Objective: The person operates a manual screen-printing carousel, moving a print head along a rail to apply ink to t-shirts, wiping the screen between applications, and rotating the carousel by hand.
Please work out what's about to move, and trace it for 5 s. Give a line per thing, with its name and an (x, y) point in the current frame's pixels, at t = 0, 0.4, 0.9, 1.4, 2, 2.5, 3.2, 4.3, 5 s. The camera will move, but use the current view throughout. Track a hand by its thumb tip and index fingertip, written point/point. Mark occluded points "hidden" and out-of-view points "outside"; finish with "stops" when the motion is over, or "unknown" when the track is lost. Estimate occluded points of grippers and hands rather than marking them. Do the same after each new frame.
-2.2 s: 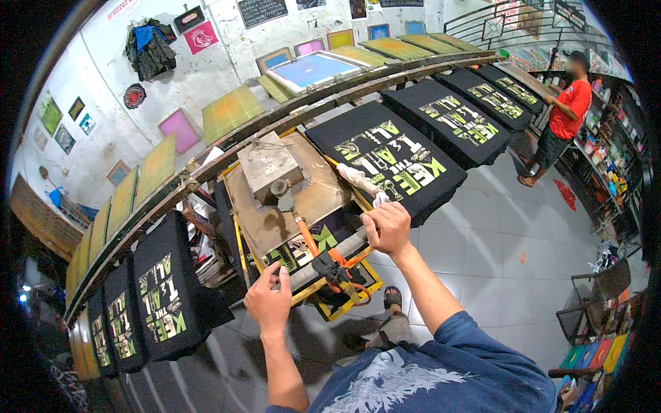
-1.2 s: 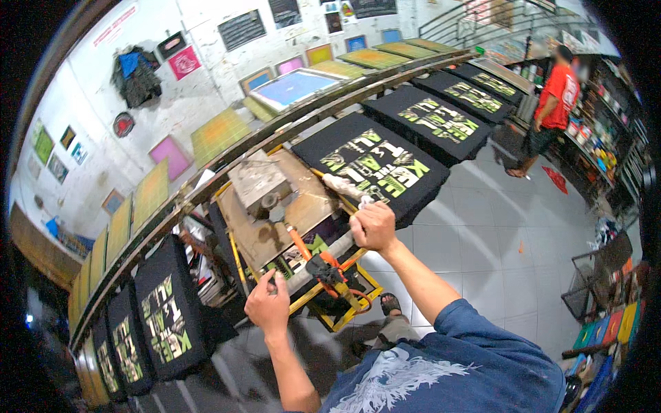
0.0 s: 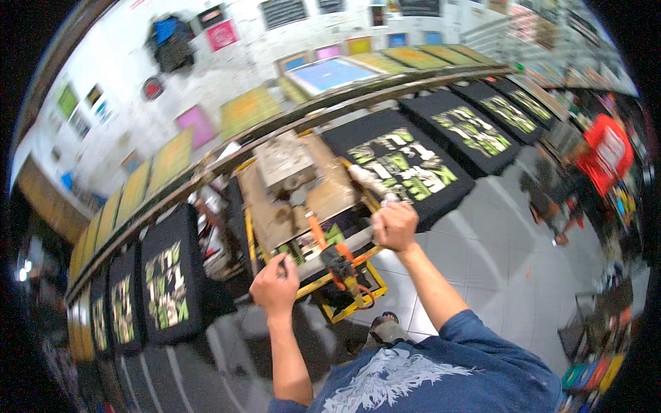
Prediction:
yellow-framed gas flash dryer cart: (305, 205) (304, 210) (303, 240) (283, 241) (266, 250) (261, 253) (259, 252) (254, 254) (254, 257)
left hand: (288, 257)/(284, 255) (300, 261)/(294, 277) (337, 307)/(330, 329) (284, 320)/(281, 321) (239, 319)/(239, 320) (246, 314)/(244, 319) (251, 314)/(250, 317) stops
right hand: (376, 215)/(382, 220) (384, 214)/(392, 223) (394, 231)/(398, 232) (358, 238)/(366, 241) (322, 263)/(335, 268) (329, 259)/(336, 263) (334, 257)/(338, 259) stops

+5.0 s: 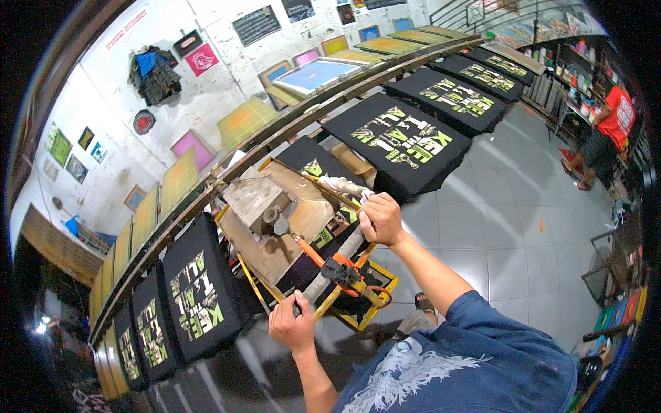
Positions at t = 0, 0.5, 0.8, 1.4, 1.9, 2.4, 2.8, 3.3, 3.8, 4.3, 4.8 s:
yellow-framed gas flash dryer cart: (288, 231) (282, 237) (278, 240) (277, 245) (276, 244) (278, 246) (283, 241) (279, 240) (279, 241) (289, 240) (316, 244)
left hand: (296, 293)/(296, 298) (299, 288)/(298, 295) (303, 283)/(302, 295) (305, 283)/(305, 295) (306, 284)/(307, 297) (303, 284)/(304, 298) (305, 285)/(305, 296) (305, 284)/(306, 297) (305, 283)/(305, 296) (295, 284)/(295, 294) (299, 305)/(298, 315)
right hand: (362, 214)/(365, 216) (339, 218)/(340, 205) (305, 233)/(298, 222) (298, 227)/(295, 220) (294, 224)/(295, 218) (317, 206)/(317, 197) (350, 184)/(358, 188) (369, 185)/(369, 193) (370, 185)/(371, 194) (352, 205)/(367, 206) (381, 246)/(401, 245)

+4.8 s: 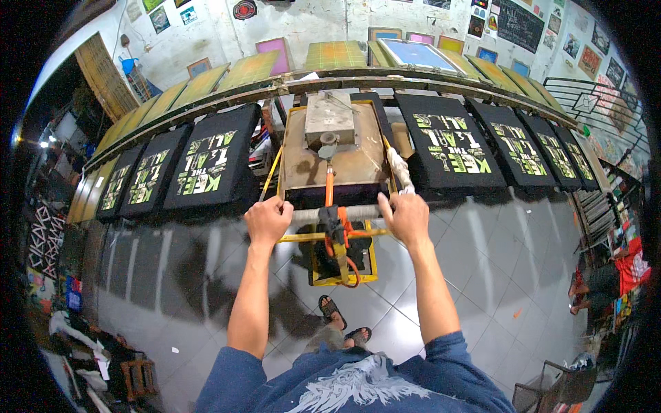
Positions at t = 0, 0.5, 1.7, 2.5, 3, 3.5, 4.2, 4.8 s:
yellow-framed gas flash dryer cart: (330, 163) (362, 188) (333, 177) (336, 175) (334, 174) (331, 174) (331, 174) (331, 182)
left hand: (285, 203)/(279, 211) (299, 217)/(293, 222) (290, 202)/(279, 208) (282, 198)/(272, 206) (285, 203)/(276, 208) (286, 203)/(278, 207) (285, 201)/(277, 206) (290, 216)/(279, 223)
right hand: (379, 197)/(394, 210) (396, 260)/(407, 275) (393, 258)/(391, 272) (379, 253)/(377, 267) (386, 256)/(384, 265) (392, 251)/(389, 262) (392, 253)/(391, 260) (395, 257)/(393, 270)

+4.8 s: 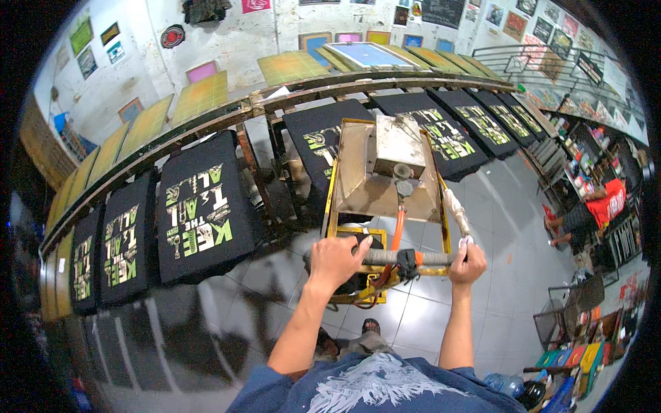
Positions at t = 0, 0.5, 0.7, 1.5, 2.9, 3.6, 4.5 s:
yellow-framed gas flash dryer cart: (393, 196) (373, 222) (372, 215) (376, 213) (379, 212) (377, 215) (396, 205)
left hand: (371, 241)/(351, 252) (363, 293)/(349, 309) (348, 290)/(337, 306) (334, 295)/(335, 311) (389, 276)/(384, 293) (393, 269)/(388, 281) (429, 262)/(413, 280)
right hand: (464, 243)/(463, 254) (450, 246)/(454, 250) (437, 237)/(445, 243) (440, 239)/(447, 245) (461, 215)/(463, 223) (461, 209)/(453, 200) (478, 214)/(478, 220)

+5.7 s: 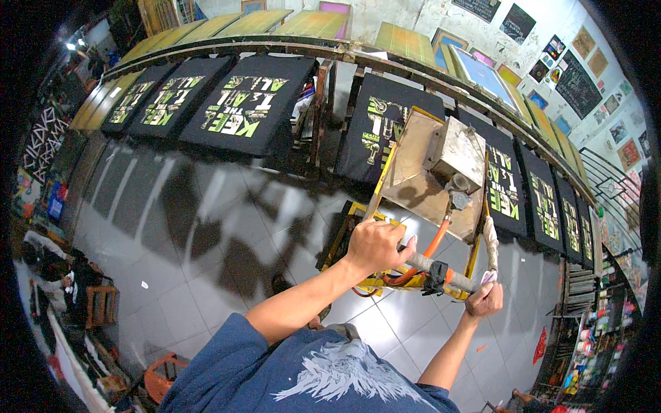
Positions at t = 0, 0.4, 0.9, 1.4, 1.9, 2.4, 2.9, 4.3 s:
yellow-framed gas flash dryer cart: (442, 202) (426, 193) (361, 192) (273, 164) (235, 142) (216, 134) (205, 128) (209, 100)
left hand: (413, 239)/(394, 243) (390, 205)/(368, 204) (311, 228)/(286, 226) (250, 246)/(231, 253) (199, 211)/(187, 222) (172, 185)/(162, 195) (160, 168)/(152, 176) (170, 102)/(169, 106)
right hand: (491, 283)/(485, 289) (468, 266)/(464, 276) (416, 279)/(415, 283) (371, 217)/(373, 221) (307, 192)/(313, 199) (270, 192)/(274, 203) (235, 191)/(234, 205) (190, 138)/(197, 136)

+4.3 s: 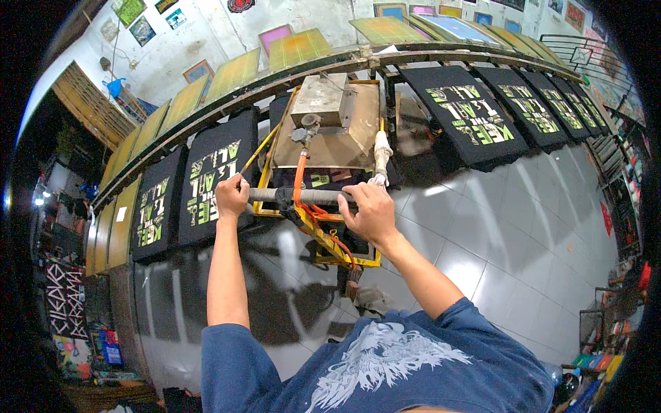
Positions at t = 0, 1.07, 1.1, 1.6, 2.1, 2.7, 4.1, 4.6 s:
yellow-framed gas flash dryer cart: (318, 150) (287, 137) (286, 137) (264, 133) (262, 134) (279, 132) (307, 140) (309, 137)
left hand: (244, 178)/(242, 184) (233, 176)/(237, 178) (234, 175)/(238, 177) (241, 178)/(240, 179) (242, 177)/(241, 179) (240, 179)/(240, 180) (226, 163)/(230, 163) (225, 161)/(229, 161)
right hand: (340, 198)/(348, 192) (302, 182)/(309, 163) (297, 177)/(303, 157) (301, 144)/(299, 139) (305, 139)/(305, 134) (320, 171)/(328, 169) (327, 181)/(329, 193) (326, 182)/(329, 193)

